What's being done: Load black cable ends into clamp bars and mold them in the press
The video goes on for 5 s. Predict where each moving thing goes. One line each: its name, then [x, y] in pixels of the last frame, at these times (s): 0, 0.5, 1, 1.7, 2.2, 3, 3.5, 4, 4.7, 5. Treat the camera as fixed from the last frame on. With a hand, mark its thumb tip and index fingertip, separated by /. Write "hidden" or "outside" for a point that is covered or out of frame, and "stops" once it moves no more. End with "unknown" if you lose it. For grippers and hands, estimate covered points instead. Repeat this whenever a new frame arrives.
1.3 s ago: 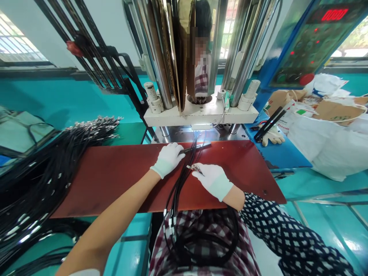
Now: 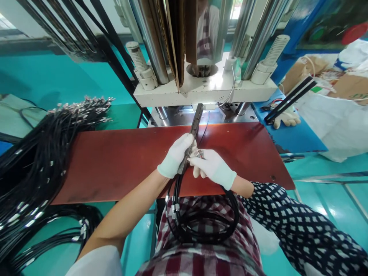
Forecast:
black cable bundle with metal ends: [221, 234] [220, 230] [221, 231] [220, 229] [220, 230] [221, 225] [219, 227] [221, 224] [221, 223] [222, 226]
long metal clamp bar: [191, 138] [191, 140] [193, 142] [193, 141] [199, 140] [196, 142] [199, 143] [196, 142] [199, 144] [199, 146]
left hand: [193, 134]/[194, 147] [194, 139]/[193, 150] [195, 141]/[195, 152] [194, 141]/[196, 153] [200, 147]/[191, 154] [196, 143]/[197, 155] [200, 147]/[193, 156] [197, 145]/[195, 154] [200, 147]/[196, 156] [199, 146]/[200, 156]
right hand: [191, 160]/[194, 168] [203, 155]/[197, 160] [196, 163]/[198, 162] [192, 161]/[198, 165] [194, 163]/[196, 167] [202, 154]/[202, 167] [195, 157]/[200, 163] [210, 158]/[210, 157] [200, 154]/[204, 160] [201, 154]/[206, 159]

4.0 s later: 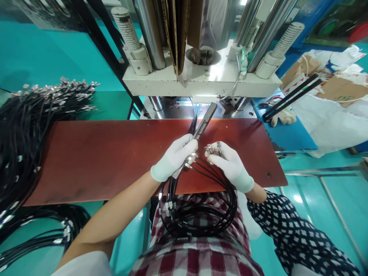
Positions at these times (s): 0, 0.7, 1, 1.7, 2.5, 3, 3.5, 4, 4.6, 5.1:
black cable bundle with metal ends: [221, 224] [222, 224] [223, 227] [227, 226] [226, 225] [229, 227] stops
long metal clamp bar: [196, 138] [199, 140] [199, 142] [199, 143] [201, 143] [203, 146] [202, 145] [203, 147] [203, 151] [203, 148]
left hand: [198, 141]/[194, 150] [201, 143]/[195, 153] [200, 143]/[199, 153] [200, 144]/[198, 152] [204, 150]/[196, 156] [204, 149]/[202, 158] [204, 149]/[202, 156] [205, 150]/[206, 156] [208, 157]/[198, 161] [205, 152]/[199, 160]
right hand: [210, 155]/[209, 154] [199, 151]/[204, 157] [201, 151]/[206, 156] [222, 137]/[212, 146] [206, 148]/[207, 152] [209, 151]/[213, 158] [215, 155]/[212, 145] [223, 151]/[222, 158] [214, 151]/[219, 160] [248, 145]/[229, 152]

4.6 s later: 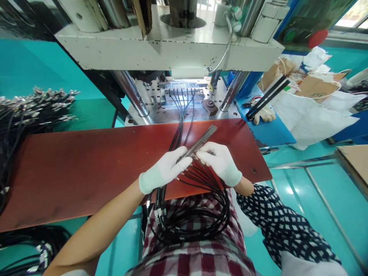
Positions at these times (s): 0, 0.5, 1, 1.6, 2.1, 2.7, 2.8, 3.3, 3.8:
black cable bundle with metal ends: [216, 226] [217, 227] [216, 229] [217, 226] [215, 223] [212, 222] [211, 222] [207, 222] [204, 224]
right hand: [199, 153]/[204, 161] [230, 144]/[215, 152] [203, 147]/[204, 161] [205, 149]/[205, 161] [209, 150]/[209, 157] [206, 153]/[208, 157] [203, 156]/[205, 154] [196, 161]/[198, 158] [192, 167]/[193, 164]

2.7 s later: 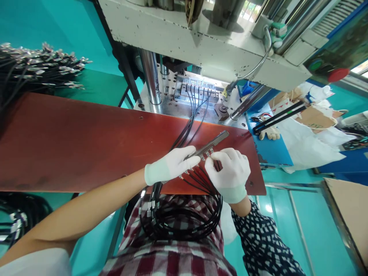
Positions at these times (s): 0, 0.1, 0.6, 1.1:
black cable bundle with metal ends: [208, 225] [207, 226] [204, 225] [200, 226]
right hand: [212, 156]/[213, 160] [209, 159]/[211, 156] [201, 162]/[203, 159] [196, 167]/[198, 164]

